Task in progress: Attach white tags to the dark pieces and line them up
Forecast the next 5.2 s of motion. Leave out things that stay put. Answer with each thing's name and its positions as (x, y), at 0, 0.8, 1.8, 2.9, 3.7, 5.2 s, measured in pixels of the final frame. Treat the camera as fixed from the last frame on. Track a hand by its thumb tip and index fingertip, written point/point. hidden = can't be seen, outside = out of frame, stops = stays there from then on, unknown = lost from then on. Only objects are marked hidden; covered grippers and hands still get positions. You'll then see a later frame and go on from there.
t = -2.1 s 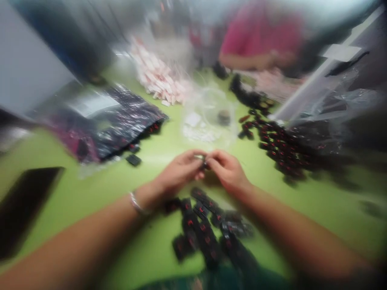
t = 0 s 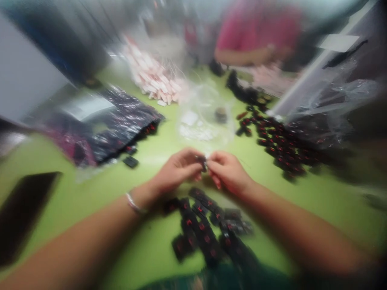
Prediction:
left hand: (205, 167)/(204, 159) (205, 168)/(204, 159) (206, 170)/(205, 161) (200, 162)/(204, 154) (180, 280)/(212, 215) (143, 140)/(138, 126)
right hand: (205, 164)/(211, 168) (207, 165)/(212, 168) (207, 166)/(212, 169) (218, 147)/(222, 157) (233, 281)/(210, 244) unknown

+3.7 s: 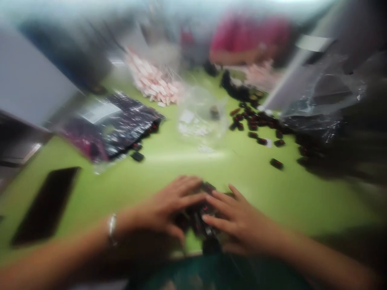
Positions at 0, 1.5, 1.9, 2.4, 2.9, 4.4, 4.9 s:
handful of black plastic pieces: hidden (139, 130) (147, 129) (157, 142) (150, 143) stops
left hand: (182, 245)/(207, 195) (146, 137)/(141, 125) (157, 133)/(151, 126) (169, 148)/(169, 143) (177, 139)/(177, 138) (205, 161)/(208, 154) (206, 162)/(208, 155)

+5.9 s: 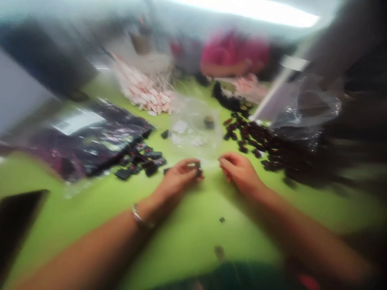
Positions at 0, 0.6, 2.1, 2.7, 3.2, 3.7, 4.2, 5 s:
small black plastic piece: (198, 169) (190, 161) (199, 171) (195, 167) (189, 161) (200, 168) (202, 172) (202, 171)
left hand: (200, 171)/(199, 162) (191, 161)/(189, 154) (199, 172)/(199, 163) (198, 168)/(194, 160) (193, 162)/(190, 154) (199, 172)/(199, 162) (201, 177)/(202, 169) (202, 173)/(199, 165)
right hand: (220, 160)/(220, 163) (215, 162)/(212, 164) (206, 169)/(205, 173) (204, 173)/(194, 168) (223, 154)/(219, 156) (203, 169)/(204, 173) (206, 174)/(208, 175) (203, 170)/(207, 172)

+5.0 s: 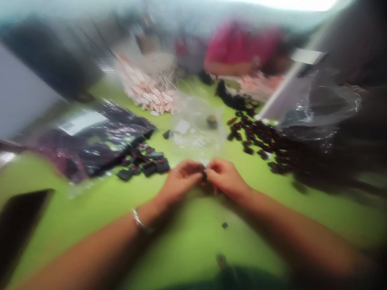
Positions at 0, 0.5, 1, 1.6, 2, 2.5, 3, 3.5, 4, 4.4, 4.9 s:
small black plastic piece: (204, 172) (204, 172) (204, 171) (204, 171) (204, 172) (206, 178) (208, 222) stops
small black plastic piece: hidden hidden hidden hidden hidden hidden (173, 161) (185, 165) (196, 169) (199, 169) (200, 170)
left hand: (204, 175)/(201, 167) (203, 174)/(201, 166) (203, 174)/(202, 165) (205, 175)/(202, 166) (205, 176)/(202, 168) (200, 173)/(194, 161) (170, 168)/(171, 163) (182, 160)/(187, 160) (198, 170)/(202, 166) (200, 168)/(205, 165) (201, 170)/(205, 164)
right hand: (205, 172)/(209, 174) (206, 171)/(210, 174) (205, 169)/(208, 173) (205, 171)/(209, 173) (207, 173)/(211, 174) (203, 178)/(211, 183) (223, 164)/(221, 167) (215, 159)/(214, 163) (208, 165)/(208, 168) (204, 171)/(204, 174) (204, 170)/(204, 172)

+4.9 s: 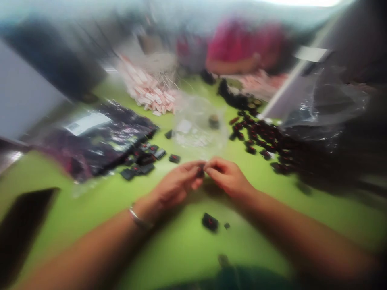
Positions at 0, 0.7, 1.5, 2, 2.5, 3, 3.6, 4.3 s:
left hand: (203, 170)/(207, 165) (203, 174)/(208, 164) (204, 172)/(205, 164) (204, 173)/(201, 163) (205, 173)/(201, 164) (205, 170)/(201, 162) (205, 173)/(201, 164) (199, 168)/(197, 160)

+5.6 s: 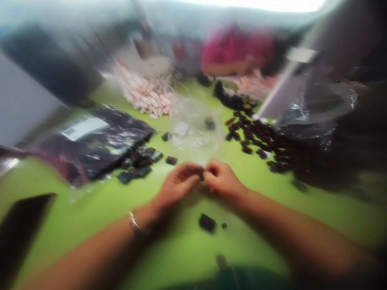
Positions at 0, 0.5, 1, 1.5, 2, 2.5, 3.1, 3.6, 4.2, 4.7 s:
small black plastic piece: (201, 173) (187, 163) (193, 167) (199, 170) (199, 171) (200, 170) (202, 174) (200, 172) stops
left hand: (201, 177)/(201, 169) (189, 163)/(186, 155) (195, 168)/(194, 160) (198, 173)/(199, 165) (199, 174)/(199, 166) (200, 175)/(197, 166) (201, 178)/(202, 169) (202, 175)/(200, 168) (202, 177)/(203, 169) (199, 174)/(199, 165)
right hand: (202, 175)/(207, 177) (214, 165)/(211, 167) (211, 165)/(210, 167) (206, 171)/(207, 175) (201, 171)/(207, 171) (202, 171)/(206, 175) (204, 175)/(208, 176) (204, 174)/(208, 175) (205, 174)/(209, 175) (202, 171)/(207, 174)

